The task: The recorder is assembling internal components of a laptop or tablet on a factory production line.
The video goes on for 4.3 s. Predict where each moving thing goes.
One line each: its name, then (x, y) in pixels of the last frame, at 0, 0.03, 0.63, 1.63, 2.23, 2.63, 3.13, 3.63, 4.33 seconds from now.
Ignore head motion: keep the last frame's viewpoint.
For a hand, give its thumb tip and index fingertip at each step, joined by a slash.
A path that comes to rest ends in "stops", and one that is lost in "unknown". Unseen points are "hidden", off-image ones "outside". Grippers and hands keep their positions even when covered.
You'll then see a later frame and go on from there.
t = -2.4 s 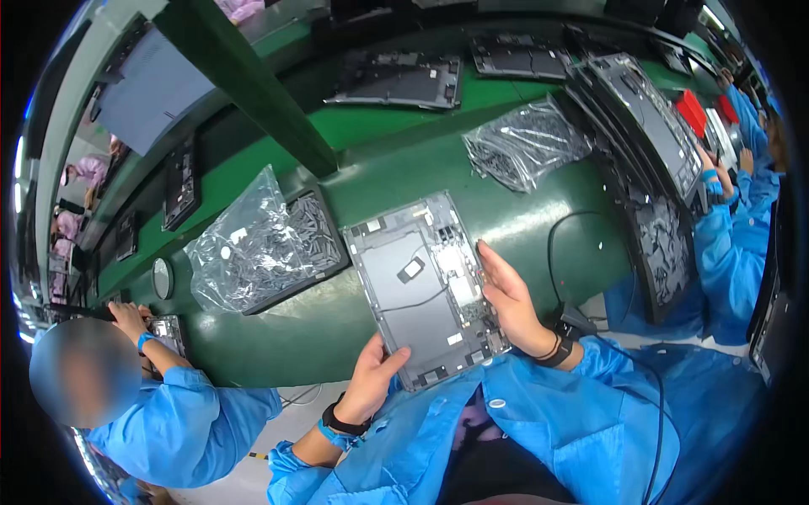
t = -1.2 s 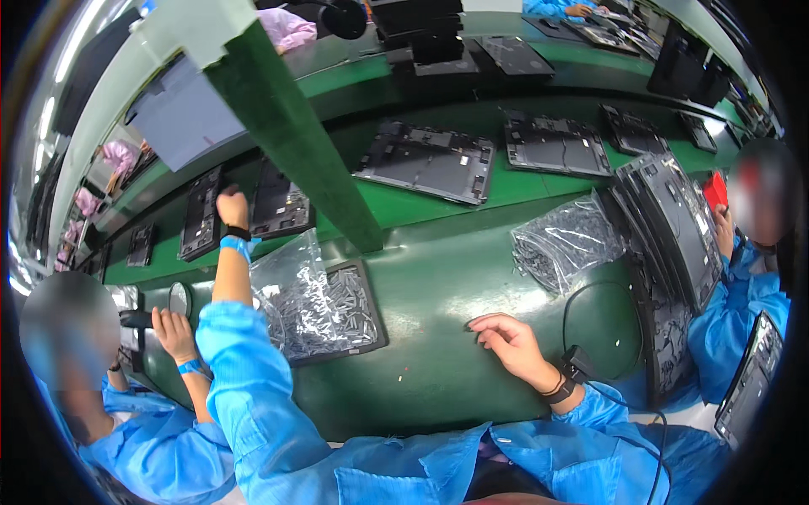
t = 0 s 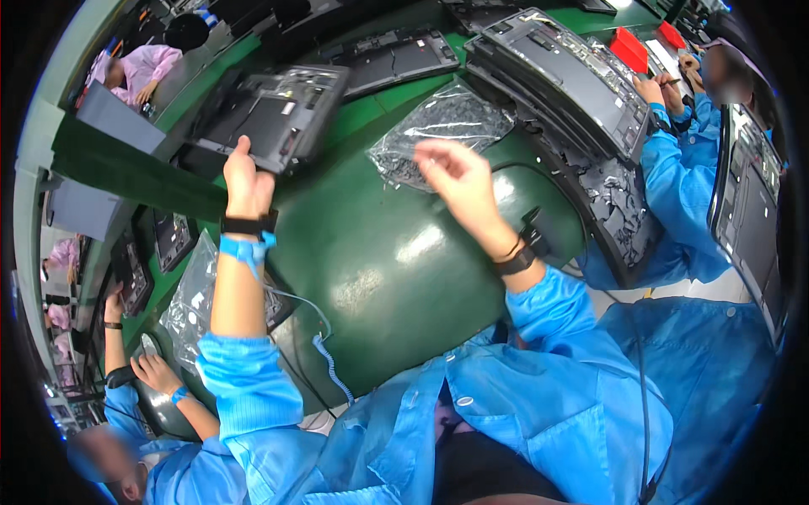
gray laptop chassis: (272, 116) (280, 125) (363, 301) (371, 303) stops
left hand: (243, 135)/(255, 130) (246, 143)/(260, 137) (342, 344)/(342, 328) (374, 305)/(368, 281) (256, 295)/(253, 291) (272, 286)/(272, 283) (319, 257)/(323, 252) (324, 219)/(324, 215) (340, 224)/(340, 216)
right hand: (421, 165)/(414, 156) (424, 156)/(417, 147) (394, 188)/(394, 187) (368, 216)/(370, 211) (374, 211)/(375, 209) (347, 225)/(340, 217) (328, 250)/(321, 242) (357, 214)/(356, 208) (359, 210)/(362, 207)

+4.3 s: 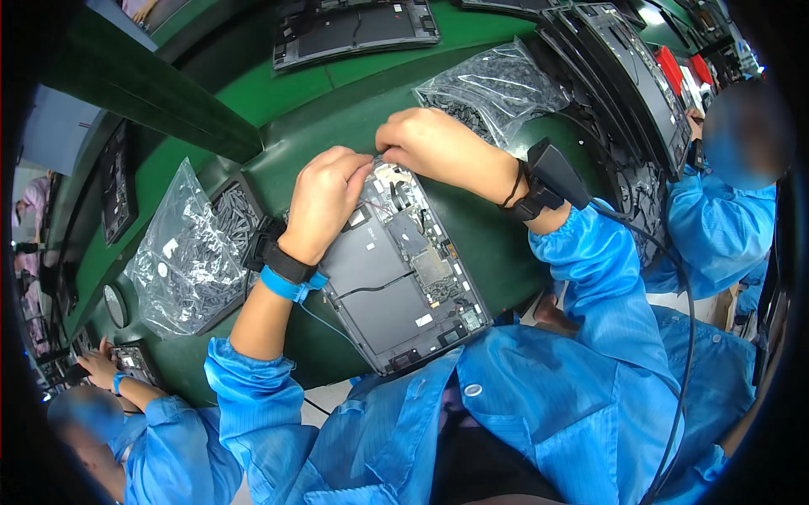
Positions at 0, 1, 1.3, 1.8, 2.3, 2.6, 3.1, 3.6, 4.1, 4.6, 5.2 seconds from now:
gray laptop chassis: (398, 268) (398, 268) (398, 268) (398, 268) (398, 268) (398, 268) (398, 268) (398, 268) (395, 270) (178, 309) (136, 171)
left hand: (365, 168)/(365, 159) (364, 169)/(362, 164) (366, 173)/(363, 169) (367, 167)/(362, 162) (361, 168)/(359, 158) (363, 173)/(361, 162) (366, 170)/(361, 167) (319, 261)/(307, 229) (396, 340)/(347, 298) (186, 373)/(172, 336) (127, 199)/(127, 196)
right hand: (390, 156)/(394, 152) (391, 158)/(390, 154) (394, 161)/(395, 156) (424, 221)/(398, 204) (431, 228)/(411, 209) (415, 205)/(392, 182) (416, 203)/(396, 182) (445, 210)/(420, 177) (457, 256)/(452, 199) (424, 244)/(403, 216) (416, 226)/(401, 224)

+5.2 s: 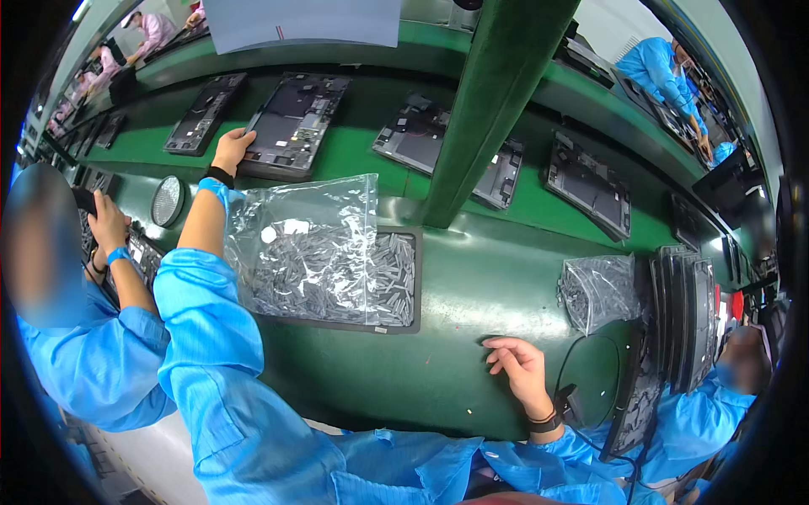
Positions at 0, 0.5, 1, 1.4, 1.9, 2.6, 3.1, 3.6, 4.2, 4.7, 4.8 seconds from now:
gray laptop chassis: (436, 148) (436, 148) (436, 148) (406, 139) (348, 119) (388, 328) (448, 375) (458, 380) stops
left hand: (254, 130)/(254, 127) (347, 133)/(332, 132) (276, 171)/(254, 173) (356, 141)/(328, 140) (305, 107)/(295, 100) (311, 277)/(316, 244) (432, 311)/(436, 291) (490, 349)/(519, 325) (494, 352)/(511, 325) (484, 345)/(498, 326) (483, 346)/(494, 331)
right hand: (498, 351)/(489, 344) (494, 354)/(483, 349) (489, 357)/(480, 351) (489, 358)/(480, 351) (486, 356)/(478, 349) (531, 350)/(521, 342) (570, 304)/(570, 300) (553, 300)/(557, 298) (551, 304)/(556, 299) (517, 355)/(517, 345) (512, 352)/(511, 343)

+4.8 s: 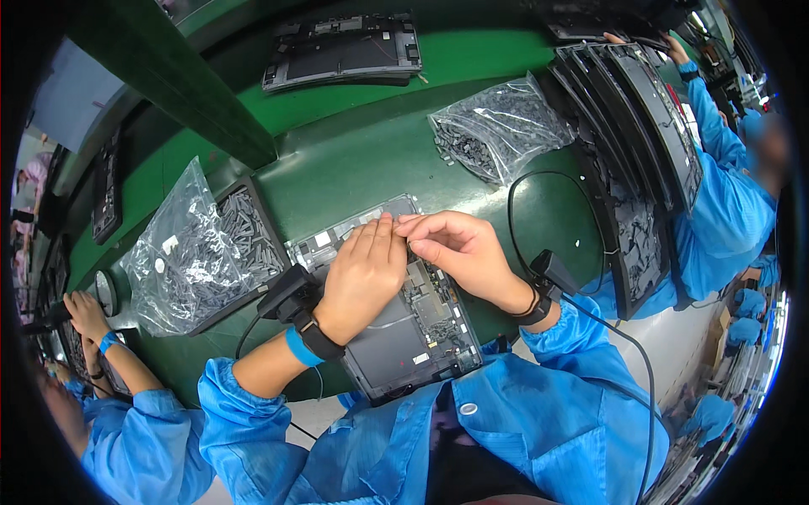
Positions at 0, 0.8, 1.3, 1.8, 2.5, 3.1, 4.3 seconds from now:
left hand: (390, 253)/(392, 232) (422, 296)/(405, 244) (247, 249)/(240, 238) (246, 242)/(242, 242) (248, 240)/(243, 240) (333, 242)/(331, 232) (359, 218)/(352, 201)
right hand: (416, 248)/(409, 237) (441, 251)/(440, 246) (431, 189)/(428, 183) (429, 190)/(417, 185) (425, 198)/(421, 193) (423, 199)/(418, 180) (421, 171)/(406, 158)

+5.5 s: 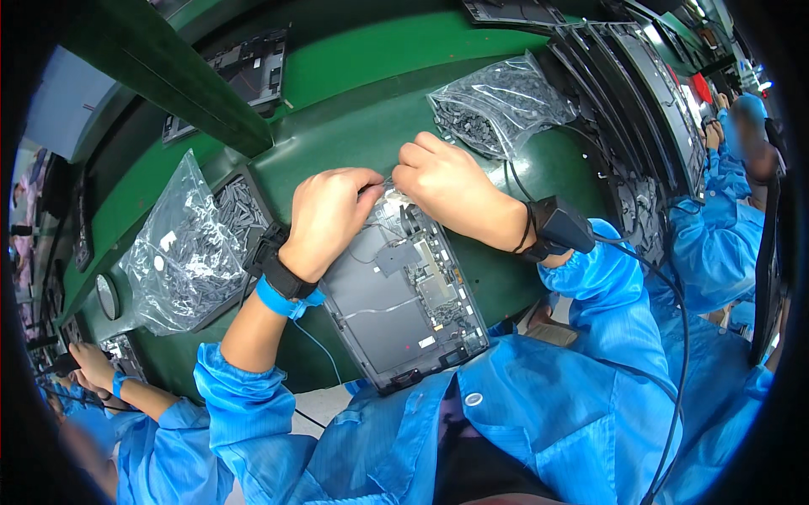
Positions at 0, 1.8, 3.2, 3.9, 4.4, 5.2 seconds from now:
gray laptop chassis: (398, 290) (398, 290) (398, 290) (398, 290) (398, 290) (340, 304)
left hand: (373, 192)/(374, 183) (373, 193)/(374, 188) (377, 211)/(377, 195) (372, 184)/(375, 172) (371, 197)/(376, 181) (311, 368)/(277, 326)
right hand: (412, 189)/(409, 184) (410, 187)/(409, 180) (431, 243)/(414, 234) (421, 219)/(413, 205) (427, 232)/(406, 209) (444, 295)/(433, 225)

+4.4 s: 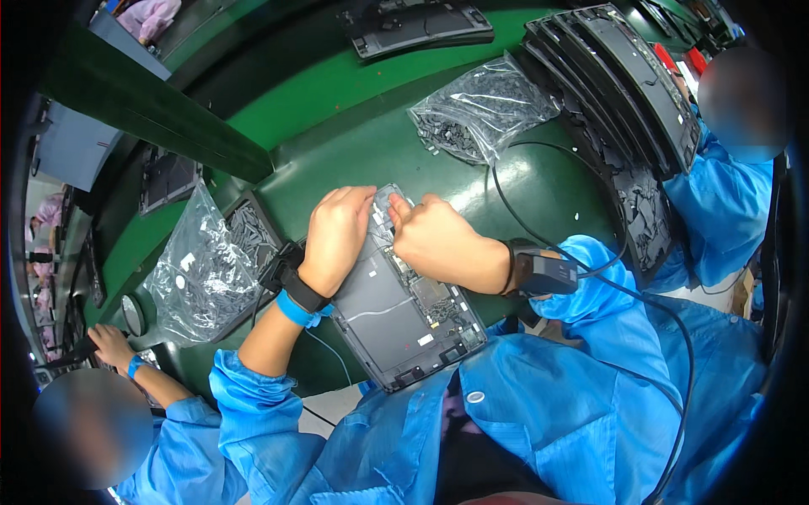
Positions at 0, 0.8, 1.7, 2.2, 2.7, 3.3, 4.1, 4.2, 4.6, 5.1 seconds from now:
gray laptop chassis: (398, 293) (334, 310) (205, 102) (210, 108) stops
gray laptop chassis: (168, 179) (168, 179) (168, 179) (168, 179) (139, 213) (303, 288) (379, 268) stops
left hand: (366, 205)/(370, 190) (318, 363)/(288, 327) (220, 107)/(212, 94) (154, 197)/(146, 221) (133, 245)/(131, 250) (262, 333)/(242, 312) (318, 307)/(303, 286) (305, 283)/(295, 261) (370, 252)/(370, 224) (381, 224)/(379, 194)
right hand: (422, 234)/(401, 215) (435, 290)/(421, 226) (409, 237)/(395, 234) (408, 234)/(395, 234) (460, 182)/(449, 174) (446, 155)/(450, 151) (430, 149)/(429, 143) (431, 150)/(431, 144) (429, 161)/(429, 153) (429, 144)/(434, 136)

